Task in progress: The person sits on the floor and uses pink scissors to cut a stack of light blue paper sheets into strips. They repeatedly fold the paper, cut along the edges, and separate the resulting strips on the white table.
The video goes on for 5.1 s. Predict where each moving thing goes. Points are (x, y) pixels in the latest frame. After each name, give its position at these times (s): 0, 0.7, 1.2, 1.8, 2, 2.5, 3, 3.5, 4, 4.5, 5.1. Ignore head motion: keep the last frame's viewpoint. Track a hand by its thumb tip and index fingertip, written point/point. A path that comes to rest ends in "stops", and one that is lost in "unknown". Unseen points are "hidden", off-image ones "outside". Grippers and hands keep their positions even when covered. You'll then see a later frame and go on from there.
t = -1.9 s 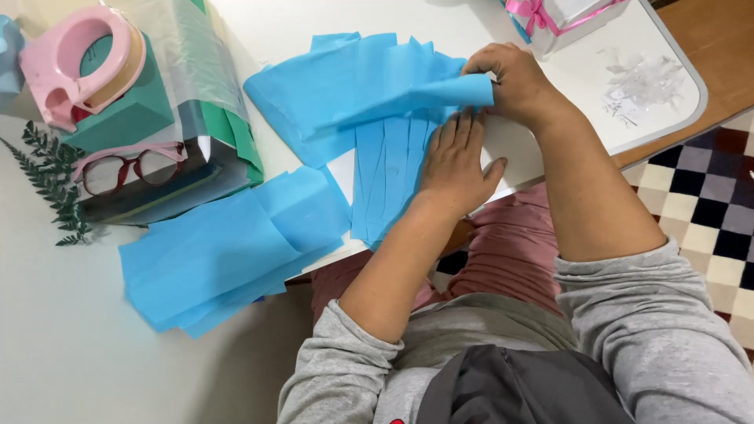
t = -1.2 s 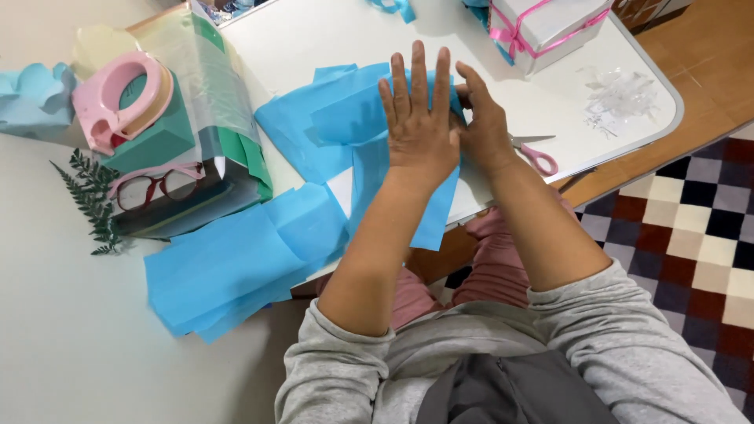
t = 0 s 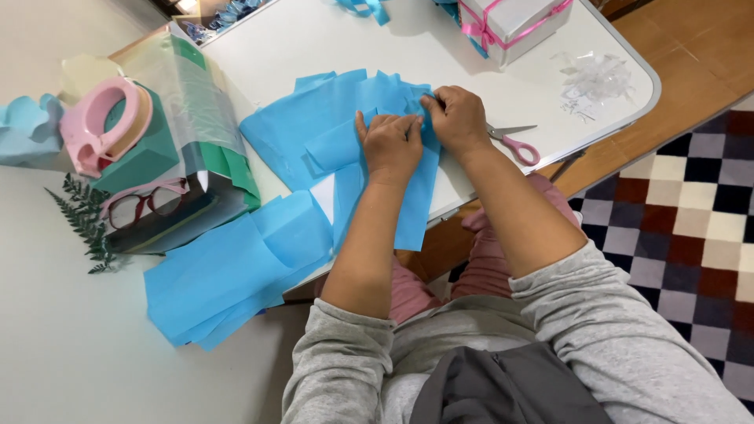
light blue paper sheet: (351, 141) (357, 131) (324, 120) (435, 173) (446, 185) (392, 211) (452, 216) (453, 275) (440, 242) (401, 163) (172, 276)
left hand: (416, 121)/(416, 119) (372, 102)/(373, 99) (300, 127)/(297, 99) (334, 275)/(320, 249) (441, 262)/(408, 229) (401, 237)/(400, 267) (360, 237)/(364, 246) (402, 257)/(415, 227) (384, 239)/(382, 264) (298, 257)/(289, 210) (252, 285)/(254, 277)
right hand: (424, 96)/(436, 110) (431, 87)/(445, 102) (435, 85)/(443, 54) (467, 140)/(459, 160) (471, 170)/(468, 193) (431, 215)/(438, 235) (503, 159)/(501, 176) (482, 187)/(484, 200) (482, 179)/(474, 184) (450, 188)/(445, 176) (220, 286)/(182, 299)

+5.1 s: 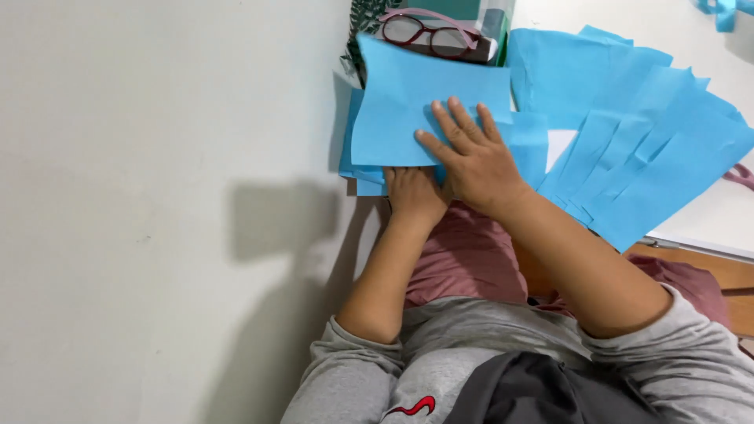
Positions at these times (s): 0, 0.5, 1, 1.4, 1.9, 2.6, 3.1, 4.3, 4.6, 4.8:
light blue paper sheet: (429, 108) (429, 125) (426, 138) stops
folded light blue paper sheet: (676, 168) (676, 168) (676, 168) (676, 168) (676, 168) (676, 168) (676, 168) (698, 143) (665, 130) (665, 132)
pink-handled scissors: (742, 177) (742, 177) (742, 177) (742, 177) (742, 177) (742, 177) (742, 177) (742, 200) outside outside
left hand: (444, 169)/(439, 164) (412, 122)/(416, 103) (418, 121)/(414, 102) (398, 122)/(392, 104) (459, 135)/(449, 115) (463, 134)/(460, 111) (443, 138)/(437, 117) (618, 207)/(619, 200) (600, 189)/(597, 195) (603, 180)/(601, 193)
right hand: (443, 147)/(415, 133) (412, 195)/(417, 148) (416, 193)/(430, 142) (436, 194)/(459, 142) (436, 198)/(461, 141) (436, 198)/(461, 142) (470, 213)/(485, 148) (744, 211)/outside outside outside

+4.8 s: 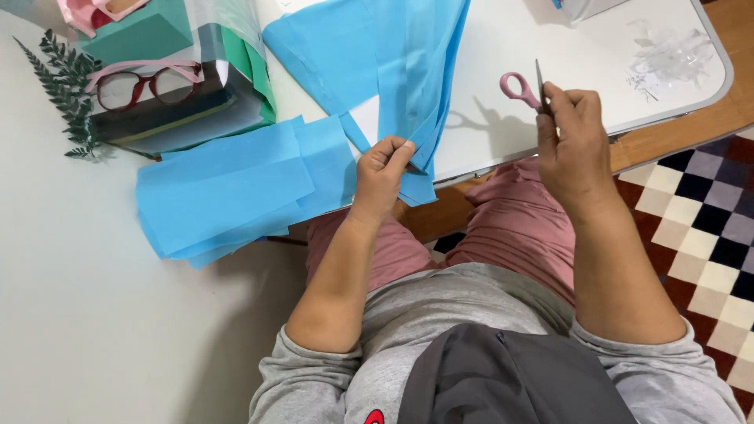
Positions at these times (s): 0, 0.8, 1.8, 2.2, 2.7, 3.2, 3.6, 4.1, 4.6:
folded light blue paper sheet: (435, 73) (474, 93) (468, 104) stops
pink-handled scissors: (542, 105) (496, 167) (471, 191) (510, 176) (472, 194) (467, 191) (467, 187) (470, 191) (464, 189)
left hand: (409, 143)/(413, 155) (451, 189)/(450, 181) (444, 189)/(447, 166) (441, 188)/(445, 165) stops
right hand: (544, 117)/(545, 86) (492, 178)/(501, 147) (470, 199)/(469, 181) (504, 185)/(509, 167) (469, 204)/(468, 184) (466, 200)/(465, 182) (462, 196)/(464, 178) (470, 198)/(469, 183) (461, 200)/(464, 180)

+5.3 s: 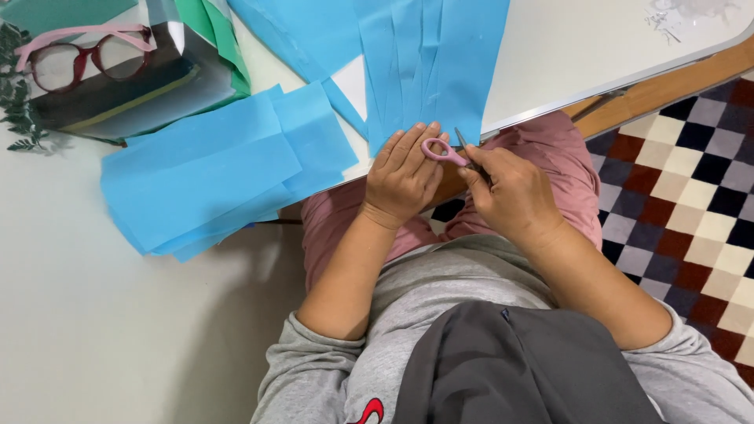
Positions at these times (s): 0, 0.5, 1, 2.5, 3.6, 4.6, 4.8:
pink-handled scissors: (469, 160) (469, 160) (471, 159) (488, 165) (490, 166) (486, 168) (484, 168)
right hand: (465, 169)/(467, 149) (465, 170)/(468, 152) (467, 171)/(470, 150) (485, 153)/(475, 154) (488, 156)/(480, 156) (487, 149)/(475, 154) (484, 149)/(473, 153)

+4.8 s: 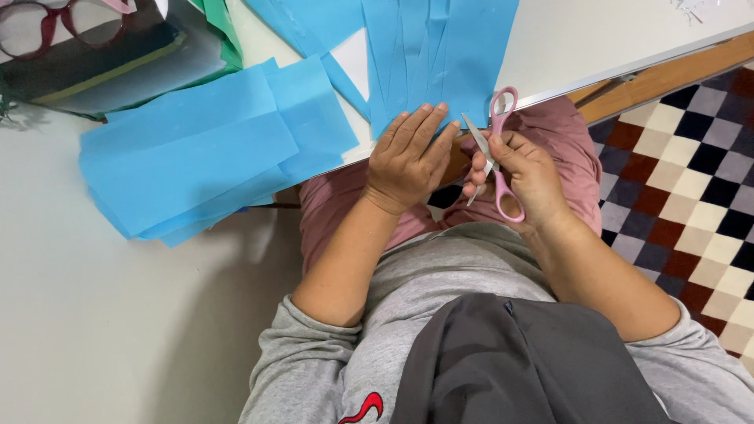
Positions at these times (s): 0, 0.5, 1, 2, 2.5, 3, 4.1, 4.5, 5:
folded light blue paper sheet: (477, 57) (477, 57) (477, 57) (477, 57) (477, 57) (477, 57) (477, 57) (477, 57) (521, 18)
pink-handled scissors: (490, 154) (490, 150) (489, 153) (492, 152) (491, 148) (494, 151) (480, 146) (519, 131) (530, 134)
left hand: (448, 140)/(459, 121) (448, 140)/(460, 119) (449, 140)/(458, 120) (450, 139)/(459, 121) (450, 140)/(460, 119) (449, 140)/(460, 121) (447, 141)/(458, 122) (472, 137)/(462, 110) (460, 108)/(456, 104)
right hand: (492, 135)/(479, 138) (485, 138)/(479, 137) (487, 141)/(481, 139) (491, 134)/(482, 140) (491, 134)/(481, 140) (491, 149)/(487, 145) (477, 156)/(477, 133) (518, 136)/(524, 112) (504, 138)/(513, 111)

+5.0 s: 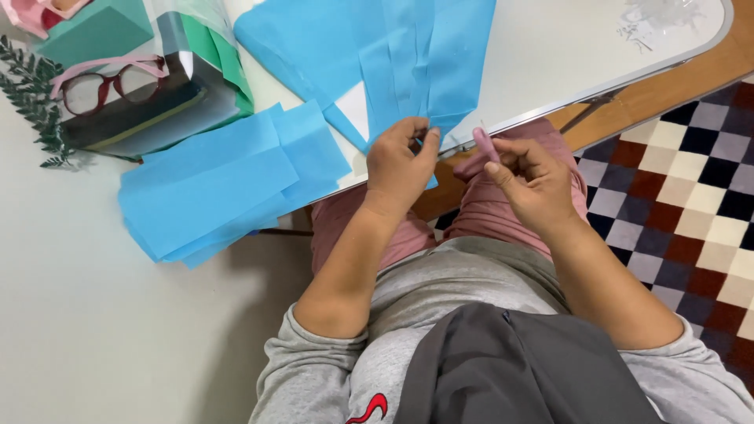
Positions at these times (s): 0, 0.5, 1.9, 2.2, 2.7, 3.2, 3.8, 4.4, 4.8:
folded light blue paper sheet: (457, 61) (433, 70) (421, 72) (421, 72) (419, 71) (418, 70) (414, 69) (416, 65) (411, 45)
pink-handled scissors: (490, 153) (455, 168) (454, 170) (457, 172) (453, 170) (457, 163) (530, 69) (521, 68) (521, 68)
left hand: (432, 135)/(430, 132) (429, 137)/(429, 136) (441, 136)/(438, 143) (442, 141)/(440, 147) (446, 137)/(439, 147) (451, 134)/(445, 144) (442, 129)/(436, 138) (447, 134)/(444, 139) (451, 133)/(447, 134)
right hand: (468, 158)/(474, 135) (449, 180)/(458, 160) (450, 181)/(458, 163) (456, 185)/(462, 172) (448, 180)/(460, 169) (454, 173)/(467, 156) (521, 77)/(526, 53) (460, 139)/(466, 135) (461, 135)/(463, 138)

